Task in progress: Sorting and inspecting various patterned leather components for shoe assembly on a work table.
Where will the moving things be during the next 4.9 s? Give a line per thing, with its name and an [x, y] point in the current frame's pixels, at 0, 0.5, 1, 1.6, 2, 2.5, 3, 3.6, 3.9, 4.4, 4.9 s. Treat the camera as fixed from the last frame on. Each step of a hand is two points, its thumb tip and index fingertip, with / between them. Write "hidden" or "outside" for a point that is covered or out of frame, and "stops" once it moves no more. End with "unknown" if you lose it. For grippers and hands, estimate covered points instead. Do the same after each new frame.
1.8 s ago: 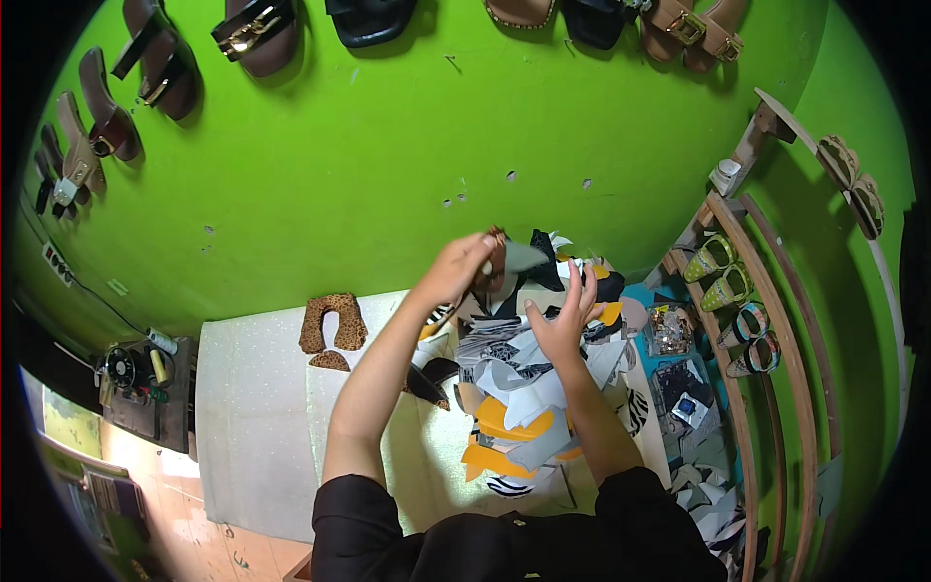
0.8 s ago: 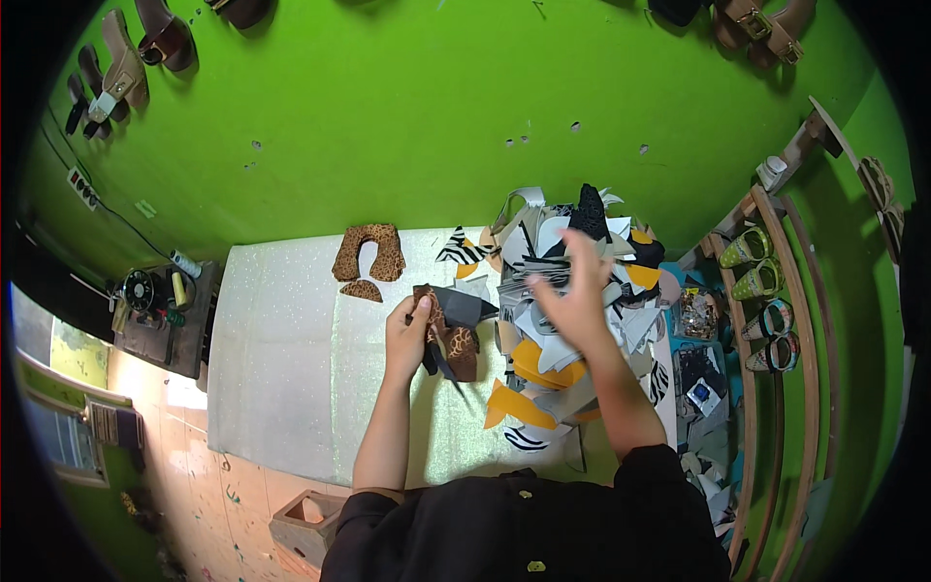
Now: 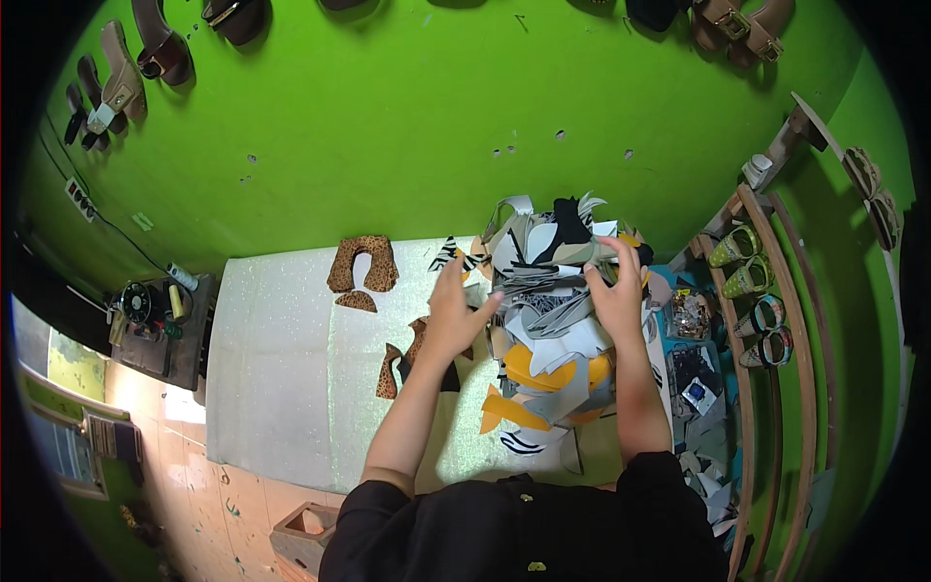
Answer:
left hand: [492, 291]/[460, 257] [528, 254]/[529, 249] [545, 300]/[551, 283] [475, 288]/[463, 278] [459, 250]/[456, 246] [543, 259]/[547, 244] [531, 250]/[522, 226] [504, 265]/[526, 248] [493, 240]/[518, 228] [567, 265]/[587, 252] [535, 279]/[555, 277]
right hand: [584, 269]/[595, 244] [582, 260]/[579, 241] [558, 260]/[574, 245] [568, 263]/[578, 246] [582, 262]/[588, 235] [553, 265]/[549, 239] [543, 270]/[546, 239] [539, 297]/[537, 273] [543, 300]/[543, 274] [610, 273]/[616, 235] [618, 270]/[620, 247]

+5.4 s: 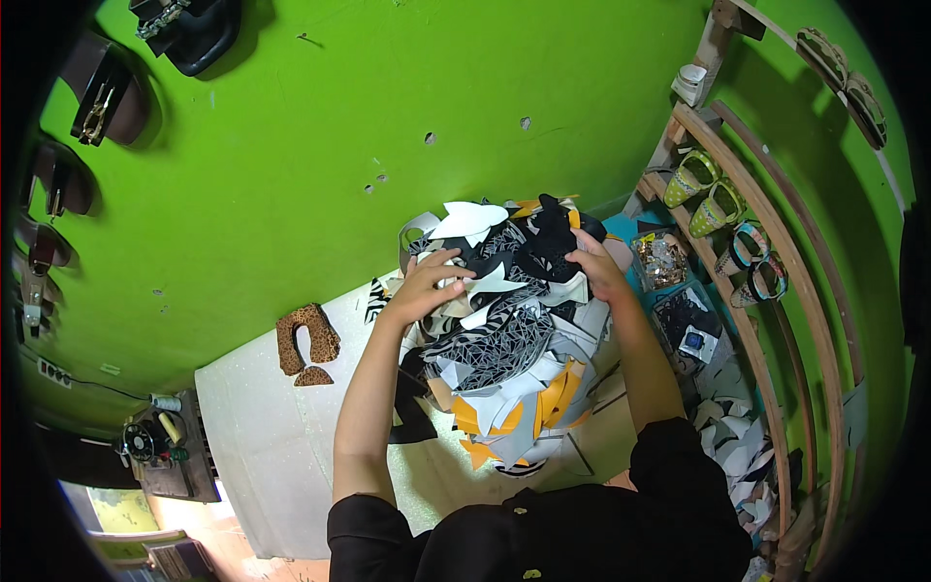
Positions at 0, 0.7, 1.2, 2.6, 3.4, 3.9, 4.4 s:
heap of mixed leather cutouts: [503, 320] [511, 319] [523, 325] [504, 332] [499, 318] stops
left hand: [462, 281]/[470, 279] [567, 365]/[571, 306] [529, 356]/[522, 331] [490, 377]/[481, 351] [488, 337]/[478, 291] [521, 398]/[502, 322] [494, 361]/[484, 301]
right hand: [568, 257]/[562, 232] [549, 307]/[551, 266] [587, 313]/[575, 282] [510, 336]/[508, 309] [541, 404]/[545, 397] [521, 342]/[517, 327] [559, 392]/[556, 387]

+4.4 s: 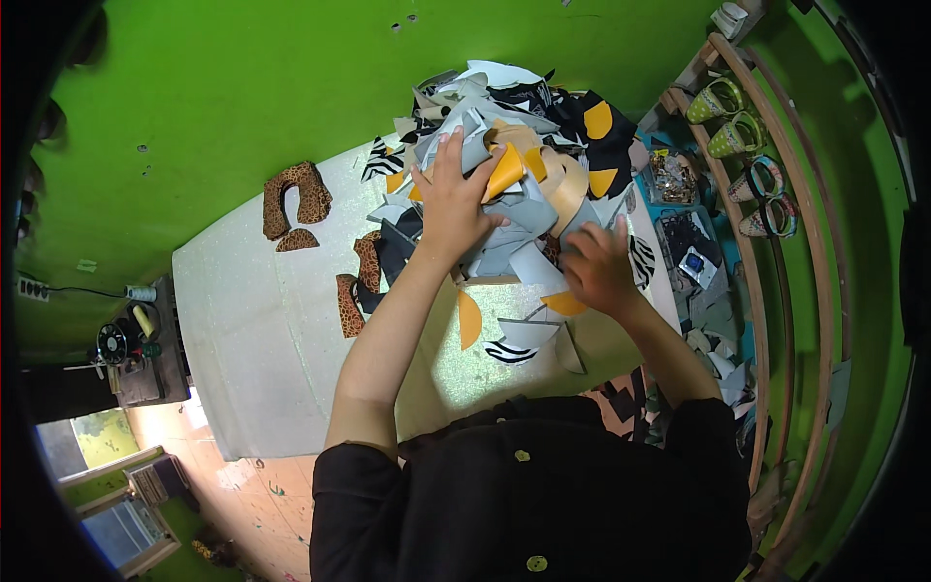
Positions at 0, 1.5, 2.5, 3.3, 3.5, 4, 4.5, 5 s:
pair of half-moon leopard-print pieces: hidden hidden hidden hidden [504, 204] [504, 252] [489, 298] [397, 372]
half-moon leopard-print piece: hidden hidden hidden hidden hidden [565, 248] [575, 295] [429, 385]
left hand: [501, 225]/[504, 152] [490, 218]/[485, 151] [521, 255]/[513, 235] [507, 231]/[496, 230] [498, 214]/[489, 219] [499, 244]/[492, 255] [484, 289]/[467, 279] [397, 381]/[397, 366]
right hand: [567, 270]/[565, 263] [559, 238]/[556, 238] [551, 262]/[554, 256] [550, 250]/[553, 245] [552, 246]/[554, 242] [586, 229]/[585, 216] [584, 263]/[581, 249] [424, 363]/[417, 352]

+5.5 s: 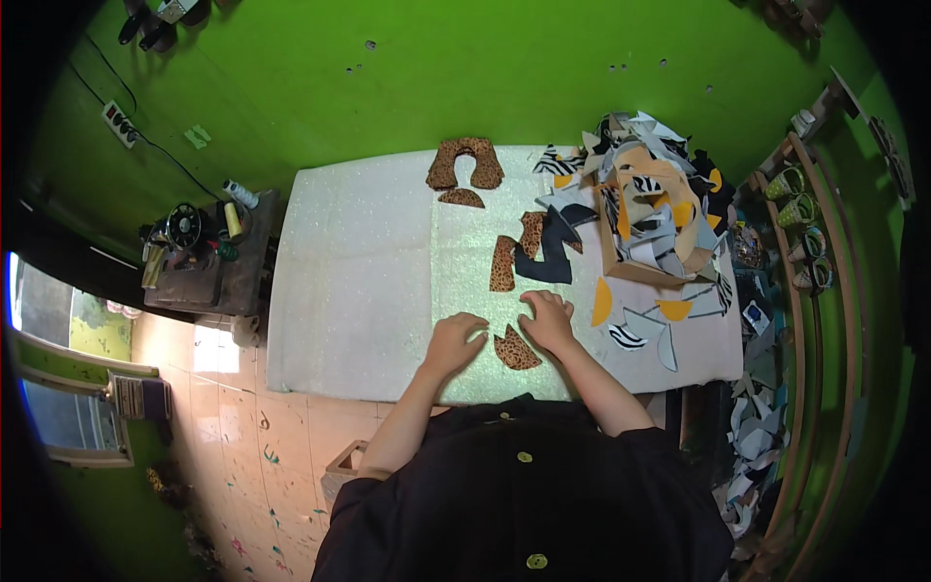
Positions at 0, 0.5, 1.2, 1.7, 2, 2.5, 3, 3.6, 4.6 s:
U-shaped leopard-print leather piece: [527, 268] [511, 267] [473, 300] [472, 296] [467, 287] [478, 289] [468, 300] [468, 300] [465, 288]
U-shaped leopard-print leather piece: [534, 228] [534, 228] [534, 228] [534, 228] [534, 228] [536, 234] [484, 263] [466, 291] [469, 287]
left hand: [486, 337]/[486, 327] [461, 318]/[463, 309] [480, 312]/[470, 284] [458, 307]/[462, 299] [449, 296]/[449, 280] [489, 314]/[484, 283] [482, 293]/[472, 253] [440, 293]/[440, 291] [455, 302]/[449, 289]
right hand: [524, 318]/[525, 299] [516, 264]/[519, 251] [488, 306]/[480, 288] [496, 310]/[498, 286] [496, 295]/[499, 268] [527, 258]/[546, 245] [503, 275]/[496, 266] [496, 314]/[504, 314] [489, 311]/[492, 280]

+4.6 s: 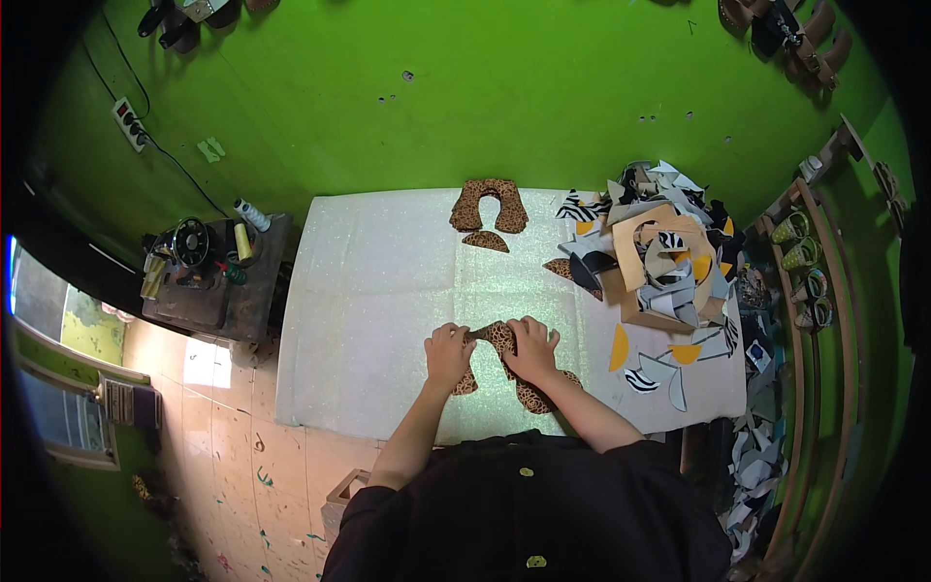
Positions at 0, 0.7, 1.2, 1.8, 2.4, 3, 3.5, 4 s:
U-shaped leopard-print leather piece: [490, 335] [488, 272] [490, 189] stops
U-shaped leopard-print leather piece: [490, 332] [488, 273] [490, 192] stops
half-moon leopard-print piece: [569, 378] [569, 378] [569, 378] [569, 378] [569, 378] [559, 385] [561, 382] [546, 394]
left hand: [474, 345]/[468, 332] [471, 286]/[464, 277] [478, 206]/[461, 192] [469, 206]/[457, 192] [501, 309]/[499, 296] [528, 400]/[533, 376] [529, 391]/[540, 381] [520, 385]/[519, 375]
right hand: [507, 355]/[511, 324] [493, 295]/[501, 291] [512, 204]/[517, 210] [511, 208]/[523, 199] [548, 308]/[546, 301] [564, 404]/[572, 386] [570, 397]/[569, 387] [564, 394]/[555, 397]

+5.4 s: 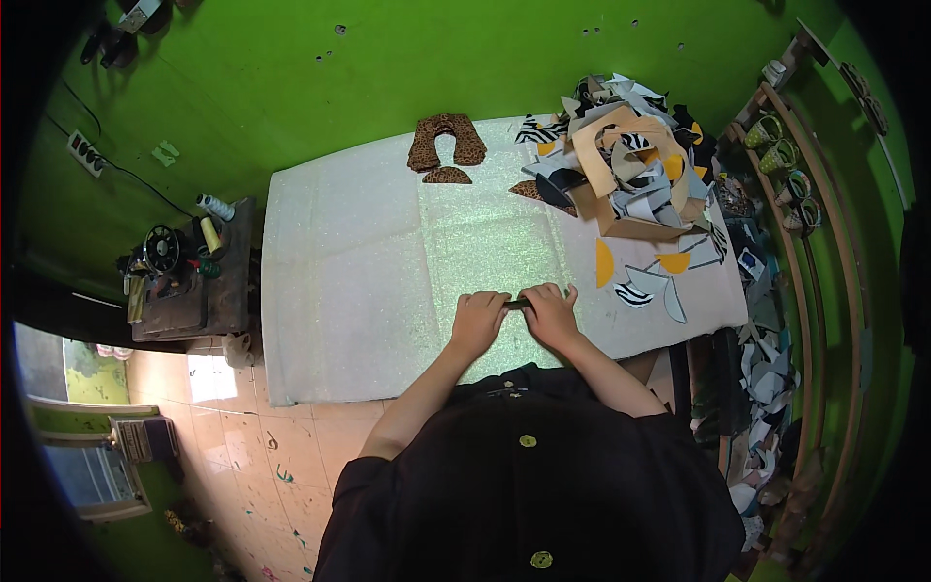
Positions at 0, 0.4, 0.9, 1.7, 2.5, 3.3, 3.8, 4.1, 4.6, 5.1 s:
pair of half-moon leopard-print pieces: [515, 306] [514, 303] [513, 294] [506, 299] [503, 294] [505, 289] [501, 293] stops
half-moon leopard-print piece: [516, 304] [515, 301] [514, 293] [507, 298] [502, 292] [504, 287] [500, 288] stops
left hand: [507, 314]/[509, 301] [502, 311]/[504, 298] [506, 310]/[505, 285] [500, 312]/[497, 283] [487, 303]/[484, 294] [477, 306]/[471, 294] [484, 310]/[475, 299] [481, 305]/[475, 299] [484, 308]/[476, 284] [490, 308]/[489, 284]
right hand: [525, 310]/[523, 299] [525, 310]/[523, 290] [523, 313]/[524, 279] [518, 311]/[517, 284] [518, 302]/[520, 296] [522, 308]/[526, 275] [527, 304]/[531, 298] [525, 291]/[527, 293] [517, 304]/[520, 276] [512, 306]/[514, 279]

